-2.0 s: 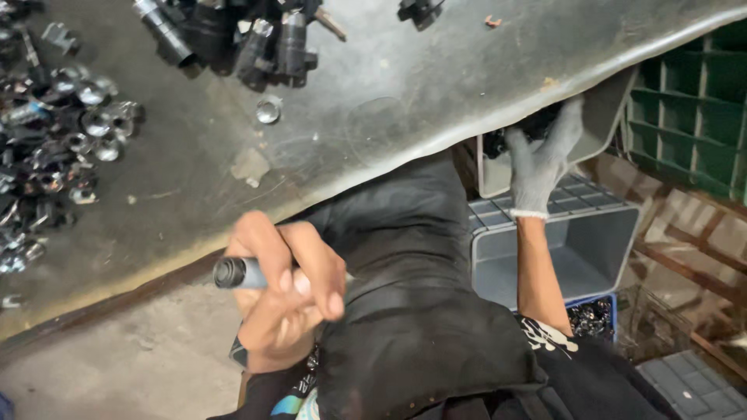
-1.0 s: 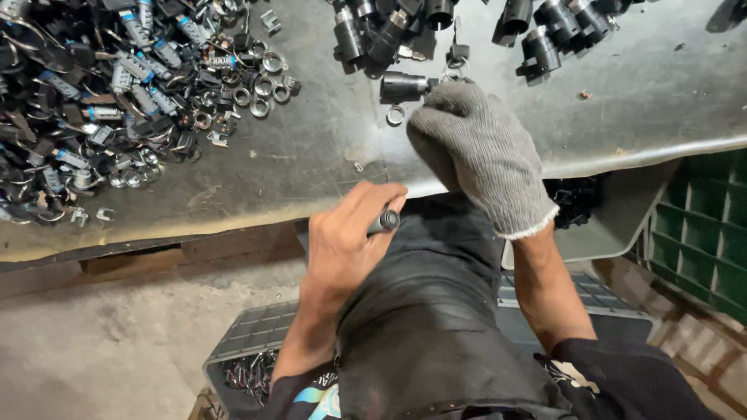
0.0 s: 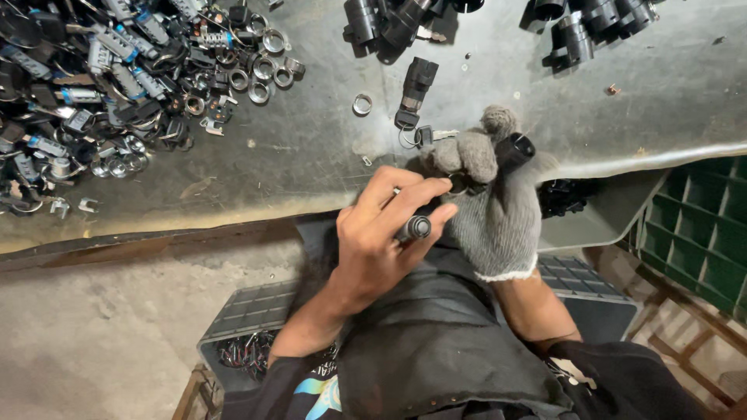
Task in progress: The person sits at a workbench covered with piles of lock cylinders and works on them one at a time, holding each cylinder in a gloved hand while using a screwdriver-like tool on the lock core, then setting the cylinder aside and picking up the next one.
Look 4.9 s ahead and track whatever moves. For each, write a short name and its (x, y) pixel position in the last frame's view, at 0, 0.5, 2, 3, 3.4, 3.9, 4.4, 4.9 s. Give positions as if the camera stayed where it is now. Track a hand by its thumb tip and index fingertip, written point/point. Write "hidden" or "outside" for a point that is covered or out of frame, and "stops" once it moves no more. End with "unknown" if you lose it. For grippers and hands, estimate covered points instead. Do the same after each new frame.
silver screwdriver-like tool: (414, 229) (414, 210) (381, 237) (409, 278) (408, 268) (433, 274) (420, 256) (427, 242)
black lock cylinder with blue core: (504, 156) (475, 200) (470, 193) (478, 213) (473, 209) (485, 207) (474, 229) (475, 216)
pair of black-headed keys on a ring: (453, 182) hidden (359, 116) stops
left hand: (448, 207)/(441, 182) (446, 215)/(424, 193) (373, 240)/(387, 213) (415, 274)/(425, 262) (425, 274)/(429, 251) (423, 372)/(450, 242) (416, 271)/(425, 233) (429, 254)/(432, 220)
right hand: (545, 151)/(492, 127) (469, 209)/(471, 179) (483, 206)/(455, 183) (452, 209)/(444, 221) (448, 201)/(446, 212) (457, 208)/(457, 202) (432, 224)/(447, 219) (439, 205)/(449, 207)

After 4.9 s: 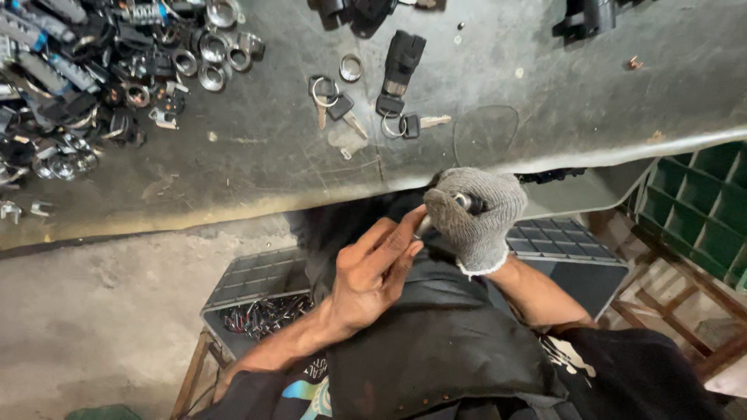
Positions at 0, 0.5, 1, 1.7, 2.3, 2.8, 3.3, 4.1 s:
silver screwdriver-like tool: (414, 233) (393, 226) (375, 177) (383, 172) (386, 151) (372, 137) (376, 121) (366, 127)
black lock cylinder with blue core: (467, 203) (441, 210) (444, 145) (455, 140) (427, 150) hidden hidden (417, 77)
left hand: (417, 244)/(420, 211) (387, 241)/(397, 204) (382, 187)/(390, 151) (393, 179)/(395, 145) (389, 162)/(393, 131) (380, 143)/(386, 112) (377, 132)/(381, 99) (372, 132)/(373, 95)
right hand: (428, 191)/(439, 193) (428, 224)/(425, 207) (401, 173)/(397, 137) (411, 143)/(412, 142) (432, 107)/(435, 123) (434, 57)/(411, 98) (420, 48)/(401, 66) (401, 81)/(402, 54)

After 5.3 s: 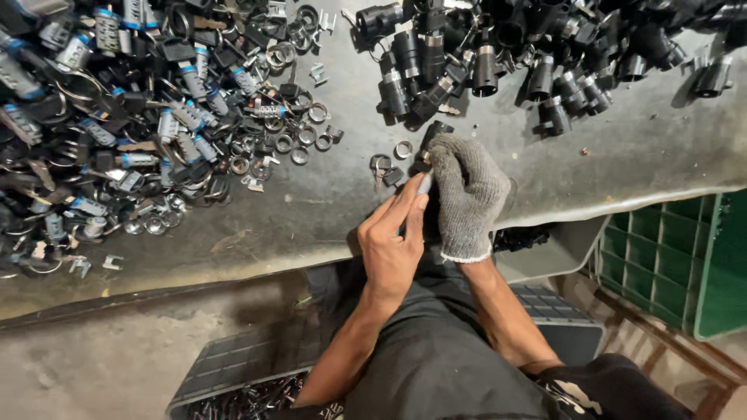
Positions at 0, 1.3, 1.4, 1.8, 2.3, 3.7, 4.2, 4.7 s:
silver screwdriver-like tool: (418, 192) (358, 179) (365, 179) (364, 165) (416, 253) (428, 237) (368, 230) (368, 322)
black lock cylinder with blue core: (427, 161) (473, 201) (473, 195) (471, 196) (446, 216) (453, 216) (489, 245) (470, 281)
pair of black-headed keys on a ring: (385, 171) (385, 171) (385, 171) (368, 182) hidden hidden hidden hidden
left hand: (420, 196)/(417, 175) (375, 175)/(362, 165) (383, 178)/(369, 163) (364, 169)/(354, 153) (415, 248)/(438, 223) (428, 240)/(447, 215) (363, 254)/(363, 216) (377, 354)/(364, 310)
right hand: (442, 152)/(442, 140) (459, 213)/(455, 180) (464, 208)/(456, 181) (460, 206)/(456, 181) (439, 220)/(437, 197) (436, 222)/(444, 195) (454, 257)/(469, 215) (443, 292)/(442, 270)

